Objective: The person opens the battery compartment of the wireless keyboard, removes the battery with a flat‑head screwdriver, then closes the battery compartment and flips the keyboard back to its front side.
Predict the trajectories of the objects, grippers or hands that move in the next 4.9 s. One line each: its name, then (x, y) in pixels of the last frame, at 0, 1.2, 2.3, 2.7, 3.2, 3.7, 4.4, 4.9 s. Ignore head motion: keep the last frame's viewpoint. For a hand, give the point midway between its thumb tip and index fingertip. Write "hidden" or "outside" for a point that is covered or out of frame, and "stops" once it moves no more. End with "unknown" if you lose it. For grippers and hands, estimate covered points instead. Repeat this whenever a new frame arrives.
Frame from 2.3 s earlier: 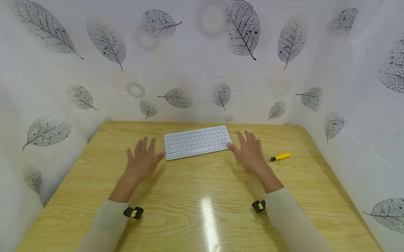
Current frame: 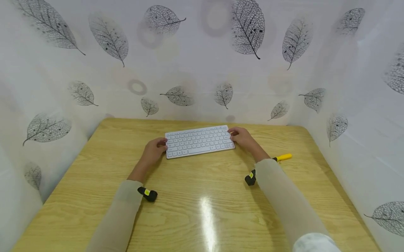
white wireless keyboard: (199, 141) (204, 148) (210, 157) stops
left hand: (166, 143) (170, 145) (175, 155) (175, 157) (175, 151) (176, 149) stops
right hand: (229, 134) (236, 146) (244, 156) (245, 158) (246, 163) (248, 170) stops

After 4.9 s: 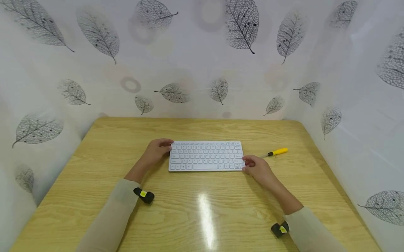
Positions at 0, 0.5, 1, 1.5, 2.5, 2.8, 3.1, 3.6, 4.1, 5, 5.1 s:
white wireless keyboard: (207, 155) (206, 154) (205, 153) (203, 151) (201, 149) (200, 146) (198, 145) (196, 143) (195, 141) (198, 136) (199, 136)
left hand: (172, 145) (171, 142) (170, 139) (169, 134) (170, 126) (170, 122) (168, 118) (168, 115) (172, 110) (184, 103) (185, 102)
right hand: (243, 164) (242, 164) (241, 164) (238, 165) (234, 165) (231, 165) (227, 165) (219, 162) (212, 157) (203, 146) (202, 143)

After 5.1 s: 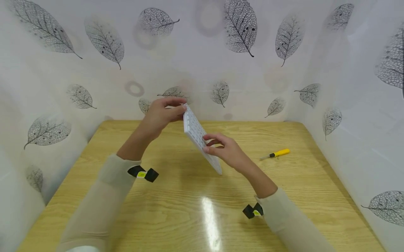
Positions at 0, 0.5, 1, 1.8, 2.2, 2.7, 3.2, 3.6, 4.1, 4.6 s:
white wireless keyboard: (200, 137) (206, 138) (208, 139) (211, 139) (212, 137) (216, 135) (220, 134) (224, 133) (232, 133) (241, 135)
small white battery cover: hidden hidden hidden hidden hidden hidden hidden hidden (233, 100) (248, 103)
left hand: (186, 104) (194, 103) (197, 102) (203, 101) (207, 99) (213, 97) (216, 106) (218, 122) (223, 135) (226, 144)
right hand: (203, 143) (201, 129) (202, 125) (202, 117) (207, 117) (216, 115) (226, 113) (231, 112) (246, 112) (265, 113)

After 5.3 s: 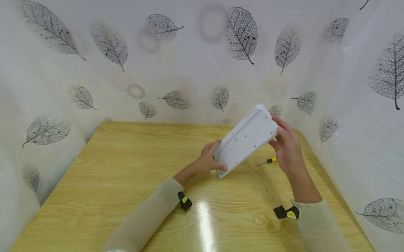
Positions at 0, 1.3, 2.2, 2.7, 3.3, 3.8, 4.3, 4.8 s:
white wireless keyboard: (245, 141) (228, 149) (212, 158) (205, 161) (201, 163) stops
small white battery cover: (254, 110) (245, 125) (234, 142) (228, 147) (226, 151) stops
left hand: (224, 153) (204, 156) (187, 157) (181, 159) stops
right hand: (275, 122) (262, 138) (244, 156) (237, 162) (233, 167) (233, 168) (234, 169) (234, 165)

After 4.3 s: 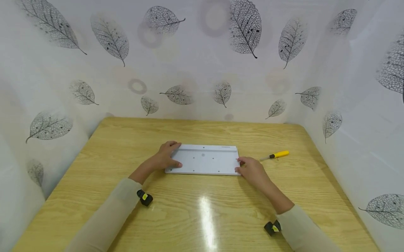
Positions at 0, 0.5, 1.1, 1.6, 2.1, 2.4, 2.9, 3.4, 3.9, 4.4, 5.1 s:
small white battery cover: (229, 148) (228, 148) (228, 148) (228, 148) (228, 148) (228, 148) (229, 148) (229, 148) (228, 147) (227, 146) (212, 138)
left hand: (181, 154) (181, 153) (196, 147) (211, 145) (221, 147) (225, 148) (226, 148) (226, 148) (226, 148) (227, 147) (212, 138)
right hand: (237, 165) (236, 161) (233, 147) stops

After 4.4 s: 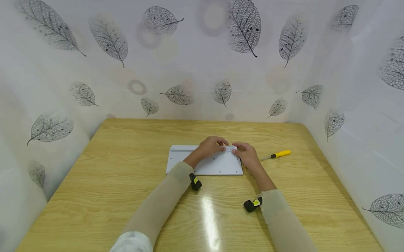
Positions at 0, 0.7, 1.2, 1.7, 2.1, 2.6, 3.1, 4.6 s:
small white battery cover: (228, 146) (213, 138) (186, 134) (169, 136) (164, 137) stops
left hand: (227, 147) (212, 138) (185, 134) (167, 135) (161, 136) (162, 135) (163, 134) (198, 143)

